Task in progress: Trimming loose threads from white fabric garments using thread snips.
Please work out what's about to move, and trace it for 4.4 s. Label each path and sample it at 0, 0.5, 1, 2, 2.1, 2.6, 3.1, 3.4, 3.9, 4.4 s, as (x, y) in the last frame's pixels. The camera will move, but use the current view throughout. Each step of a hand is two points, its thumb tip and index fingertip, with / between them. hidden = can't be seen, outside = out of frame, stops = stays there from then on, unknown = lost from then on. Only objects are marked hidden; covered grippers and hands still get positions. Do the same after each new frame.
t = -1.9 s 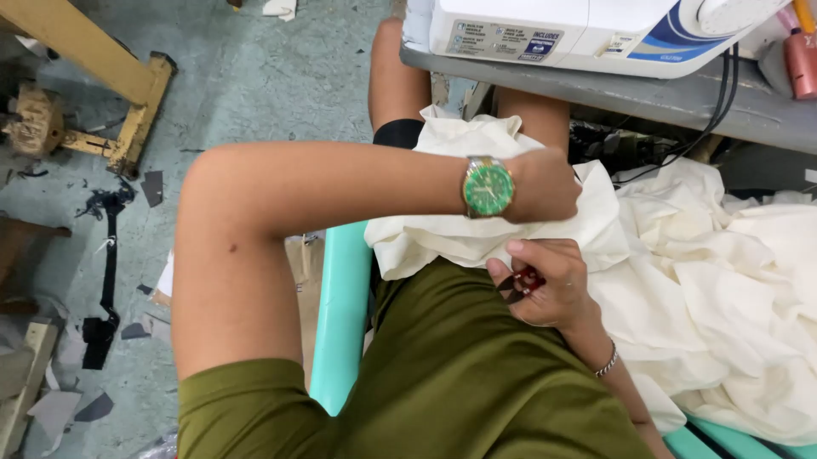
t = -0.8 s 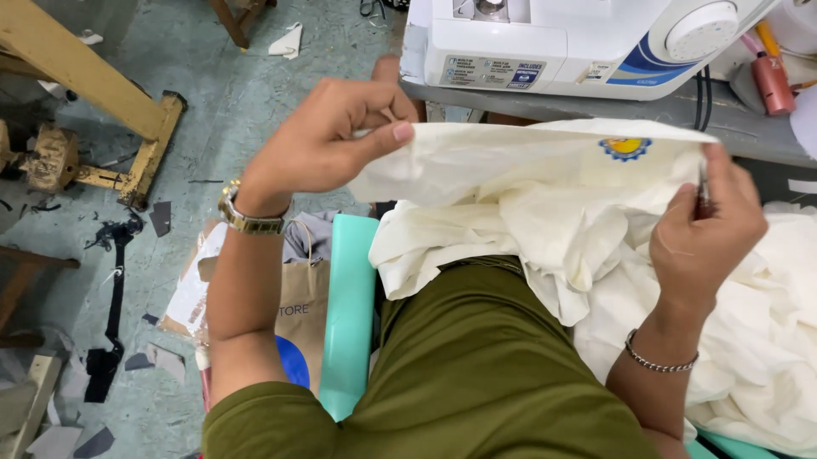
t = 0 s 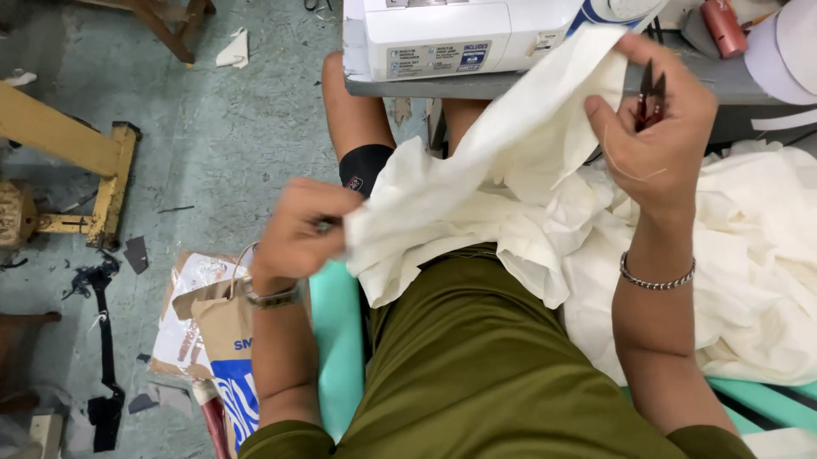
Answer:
white garment with embroidered logo: (485, 191) (448, 194) (428, 197) (456, 184) (463, 186) (472, 163) (463, 167) (462, 167) (459, 165) (455, 162)
red thread snips: (650, 102) (576, 156) (543, 73) (549, 142) (545, 152) (475, 208) (475, 203) (474, 202) stops
left hand: (362, 219)/(337, 245) (326, 203)/(316, 209) (307, 249)/(278, 281) (405, 135)/(407, 127) (433, 141)/(432, 141) (433, 145)/(433, 141) (439, 159)/(441, 156) (452, 162)/(453, 159) (445, 157)/(448, 151) (438, 157)/(437, 150)
right hand: (592, 94)/(613, 48) (556, 169)/(537, 153) (519, 88)/(508, 81) (568, 110)/(512, 134) (563, 121)/(514, 142) (480, 186)/(445, 207) (484, 181)/(440, 194) (484, 182)/(439, 193) (482, 184)/(437, 197) (477, 182)/(432, 198)

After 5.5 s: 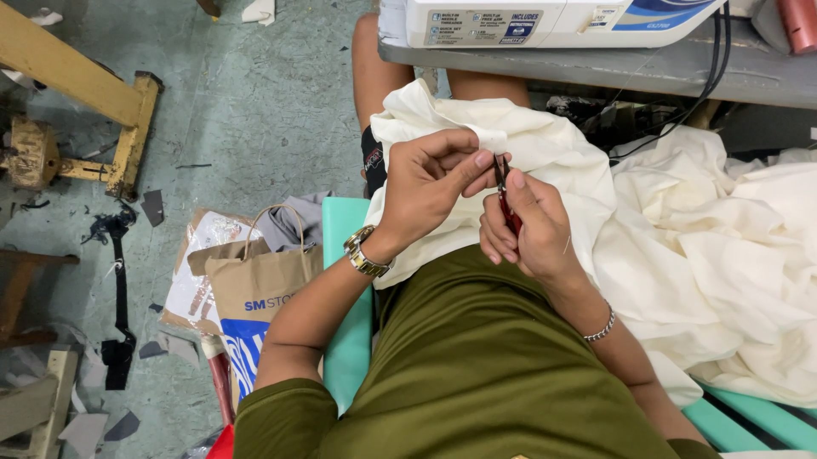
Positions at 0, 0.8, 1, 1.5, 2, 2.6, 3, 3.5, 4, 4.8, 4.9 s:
red thread snips: (506, 195) (506, 194) (505, 193) (508, 189) (502, 179) (509, 187) (510, 188) (507, 183) stops
right hand: (519, 174)/(467, 181) (515, 167)/(475, 198) (515, 167)/(477, 200) (521, 164)/(478, 196) (514, 166)/(490, 205) (519, 162)/(486, 201) (521, 162)/(486, 198) (518, 165)/(492, 204) stops

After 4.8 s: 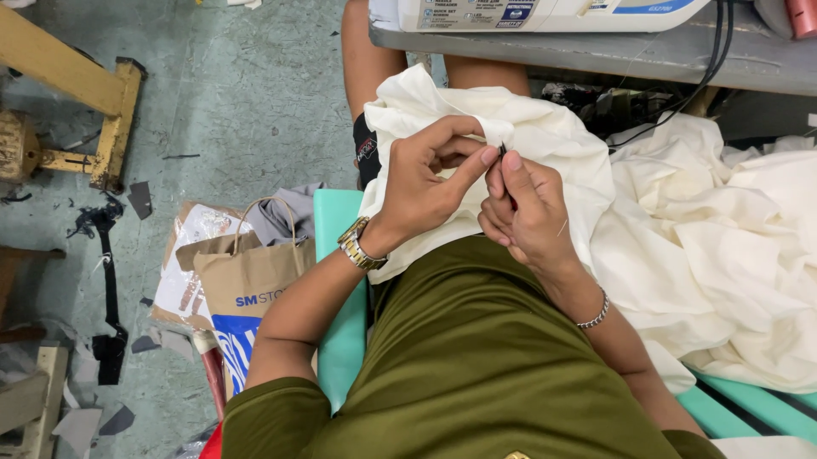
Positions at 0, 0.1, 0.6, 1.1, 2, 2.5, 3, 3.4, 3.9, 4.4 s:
white garment with embroidered logo: (492, 149) (491, 149) (490, 150) (491, 151) (489, 151) (490, 155) (491, 155) (481, 165) (481, 163) (489, 166)
red thread snips: (503, 171) (503, 171) (504, 173) (510, 181) (517, 183) (533, 168) (531, 168) (473, 213) (504, 179) (626, 96)
left hand: (485, 148)/(484, 141) (486, 150)/(485, 140) (487, 152)/(489, 142) (487, 152)/(491, 142) (488, 148)/(492, 141) (490, 155)/(495, 167) (491, 158)/(486, 170) (414, 119)/(406, 145) (459, 170)/(427, 206) (449, 263)/(401, 249)
right hand: (516, 153)/(493, 196) (515, 153)/(491, 196) (518, 154)/(492, 197) (522, 156)/(488, 197) (530, 158)/(497, 195) (512, 162)/(499, 163) (511, 161)/(498, 166) (446, 206)/(452, 212) (461, 182)/(481, 144) (599, 88)/(599, 75)

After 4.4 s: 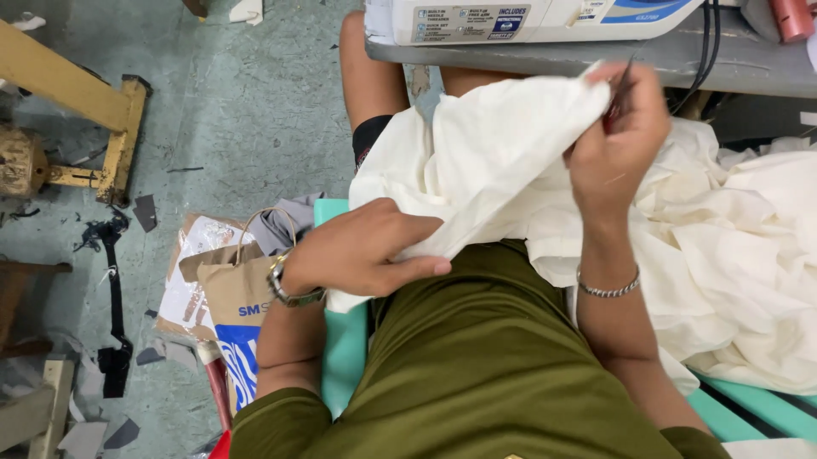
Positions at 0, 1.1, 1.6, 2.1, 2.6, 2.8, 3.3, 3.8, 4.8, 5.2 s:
white garment with embroidered logo: (485, 172) (483, 159) (481, 160) (480, 158) stops
red thread snips: (617, 102) (490, 194) (490, 203) (482, 200) (482, 196) (482, 194) (482, 194) (482, 190) (485, 189) (480, 180)
left hand: (448, 267)/(401, 255) (448, 146)/(453, 141) (450, 151)/(454, 148) (458, 160)/(463, 162) (463, 157)/(464, 171) (466, 156)/(466, 170) (467, 155)/(466, 170) (463, 154)/(467, 169) (461, 152)/(470, 160) (465, 157)/(474, 158)
right hand: (590, 95)/(589, 82) (511, 172)/(459, 188) (511, 181)/(458, 203) (495, 184)/(450, 198) (491, 179)/(448, 192) (490, 179)/(450, 190) (489, 179)/(450, 194) (491, 173)/(454, 190) (492, 169)/(460, 197) (490, 171)/(470, 206)

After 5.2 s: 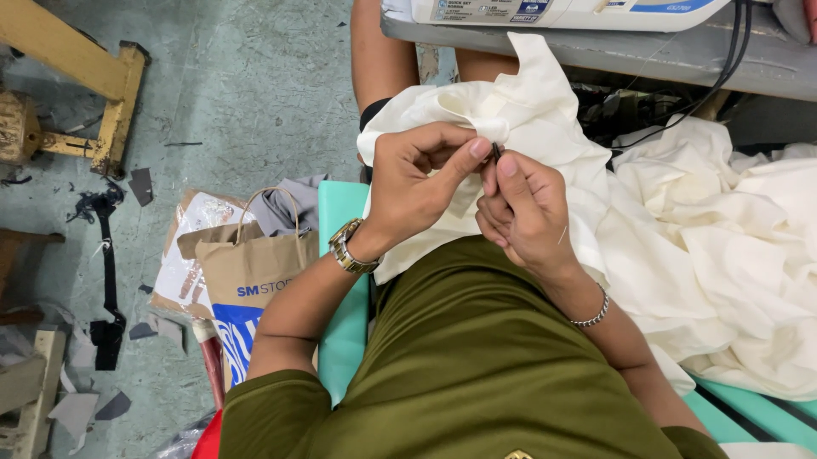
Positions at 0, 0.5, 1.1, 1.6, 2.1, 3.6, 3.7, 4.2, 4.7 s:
white garment with embroidered logo: (495, 145) (496, 144) (496, 145) (499, 145) (501, 146) (488, 161) (487, 164) (473, 167) (488, 161)
red thread snips: (498, 168) (499, 167) (500, 170) (503, 175) (499, 166) (519, 156) (530, 155) (546, 151) (544, 192)
left hand: (486, 142)/(496, 144) (486, 141)/(494, 148) (482, 140)/(484, 143) (482, 137)/(486, 144) (482, 143)/(477, 144) (478, 143)/(480, 130) (473, 148)/(471, 141) (390, 130)/(393, 140) (474, 187)/(480, 156)
right hand: (510, 159)/(485, 194) (510, 158)/(490, 197) (513, 156)/(484, 193) (516, 151)/(484, 191) (510, 155)/(488, 194) (524, 154)/(502, 184) (512, 150)/(501, 153) (519, 164)/(514, 168) (516, 182)/(518, 193)

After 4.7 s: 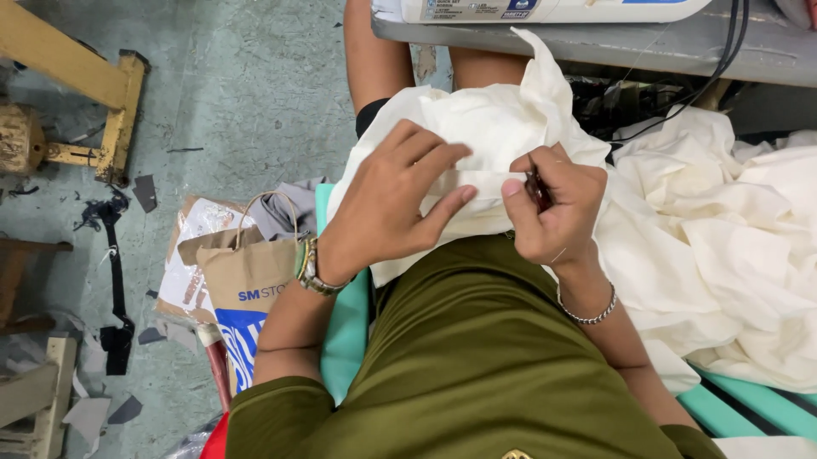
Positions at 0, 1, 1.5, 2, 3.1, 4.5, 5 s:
white garment with embroidered logo: (479, 159) (473, 171) (464, 170) (490, 146) stops
red thread snips: (536, 189) (541, 134) (507, 171) (493, 193) (493, 185) stops
left hand: (464, 186)/(469, 154) (410, 145)/(407, 170) (400, 110)/(411, 94) (456, 132)/(469, 113) (466, 136)/(475, 133) (465, 136)/(475, 134) (464, 137)/(474, 141)
right hand: (508, 180)/(511, 190) (525, 111)/(513, 103) (520, 149)/(480, 175) (506, 169)/(460, 192) (501, 168)/(463, 184) stops

